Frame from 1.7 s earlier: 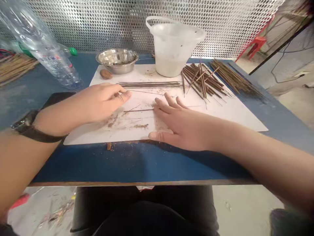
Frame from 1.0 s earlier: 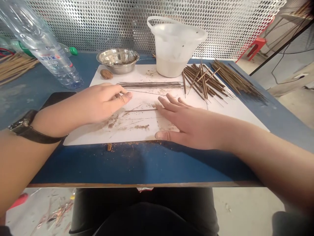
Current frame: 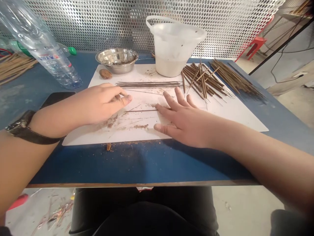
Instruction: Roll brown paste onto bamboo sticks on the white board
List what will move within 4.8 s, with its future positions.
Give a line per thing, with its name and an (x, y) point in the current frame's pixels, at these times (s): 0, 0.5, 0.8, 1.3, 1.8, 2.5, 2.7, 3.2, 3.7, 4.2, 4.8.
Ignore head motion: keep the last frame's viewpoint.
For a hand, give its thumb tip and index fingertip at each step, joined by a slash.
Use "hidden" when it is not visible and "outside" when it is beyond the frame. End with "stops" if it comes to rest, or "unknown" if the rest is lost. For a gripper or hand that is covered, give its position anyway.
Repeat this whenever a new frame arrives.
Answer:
bamboo stick coated with brown paste: (155, 110) (150, 112) (151, 110) (156, 109) (147, 112) (135, 117) (135, 114) (137, 120) (143, 117) (144, 116) (148, 114)
left hand: (130, 97)/(124, 101) (128, 104)/(122, 97) (129, 104)/(123, 97) (130, 105)/(124, 97) (129, 105)/(125, 97) (141, 144)/(132, 110) (142, 141)/(132, 108) (146, 153)/(137, 111) (150, 157)/(143, 114) (154, 161)/(144, 117) (157, 152)/(147, 113)
right hand: (153, 130)/(154, 107) (144, 139)/(149, 108) (147, 132)/(152, 106) (158, 123)/(157, 99) unknown

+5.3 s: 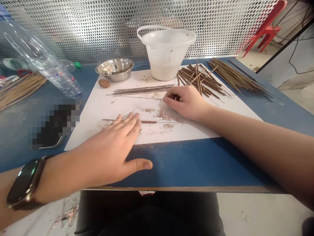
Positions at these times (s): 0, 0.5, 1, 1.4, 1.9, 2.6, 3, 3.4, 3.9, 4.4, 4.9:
bamboo stick coated with brown paste: (142, 122) (145, 121) (145, 122) (140, 110) (125, 114) (128, 114) (131, 113) (134, 114) (137, 114) (138, 118) (132, 116)
left hand: (151, 165)/(143, 122) (144, 170)/(144, 118) (146, 164)/(144, 119) (124, 98)/(124, 95) (118, 106)/(119, 107) (119, 105)/(119, 107) (121, 105)/(120, 107) (120, 101)/(118, 107) (120, 102)/(117, 108) (121, 103)/(117, 107) (122, 104)/(117, 106)
right hand: (165, 100)/(168, 104) (165, 99)/(167, 104) (164, 99)/(167, 106) (165, 93)/(161, 99) (111, 146)/(126, 111) (116, 144)/(129, 111) (123, 143)/(131, 111) (120, 138)/(133, 108) (120, 137)/(137, 107) (125, 140)/(136, 111) (117, 153)/(131, 118)

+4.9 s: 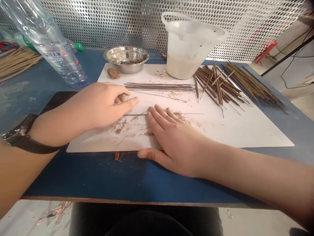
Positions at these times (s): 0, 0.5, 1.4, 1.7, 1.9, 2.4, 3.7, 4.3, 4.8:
bamboo stick coated with brown paste: (146, 115) (147, 113) (150, 115) (151, 113) (154, 117) (153, 116) (155, 118) (148, 122) (153, 122)
right hand: (134, 159)/(143, 116) (141, 151)/(147, 114) (144, 151)/(149, 116) (145, 147)/(151, 116) (145, 151)/(150, 119) (146, 150)/(152, 117) (152, 152)/(153, 122) (145, 170)/(145, 125) (148, 160)/(149, 122)

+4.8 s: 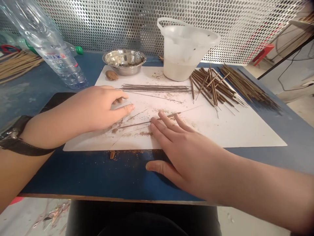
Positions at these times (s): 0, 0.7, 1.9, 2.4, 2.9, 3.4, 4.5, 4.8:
bamboo stick coated with brown paste: (149, 122) (151, 119) (155, 119) (154, 119) (146, 122) (138, 124) (144, 122) (146, 124)

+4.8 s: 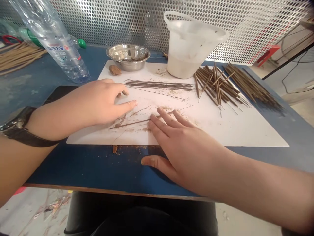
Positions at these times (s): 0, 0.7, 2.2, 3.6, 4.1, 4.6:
bamboo stick coated with brown paste: (148, 120) (145, 119) (146, 119) (150, 118) (150, 113) (151, 116)
right hand: (139, 153)/(145, 120) (138, 154)/(142, 119) (140, 155)/(143, 116) (143, 148)/(148, 113) (145, 138)/(149, 109) (146, 141)/(150, 112)

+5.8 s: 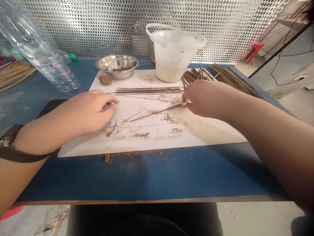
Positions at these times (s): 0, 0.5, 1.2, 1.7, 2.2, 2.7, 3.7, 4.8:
bamboo stick coated with brown paste: hidden (142, 120) (132, 122) (136, 123) (142, 125) (139, 122) (147, 124) (148, 124)
left hand: (115, 104)/(116, 107) (113, 101)/(114, 106) (119, 107)/(115, 106) (121, 109)/(116, 106) (122, 110)/(116, 105) stops

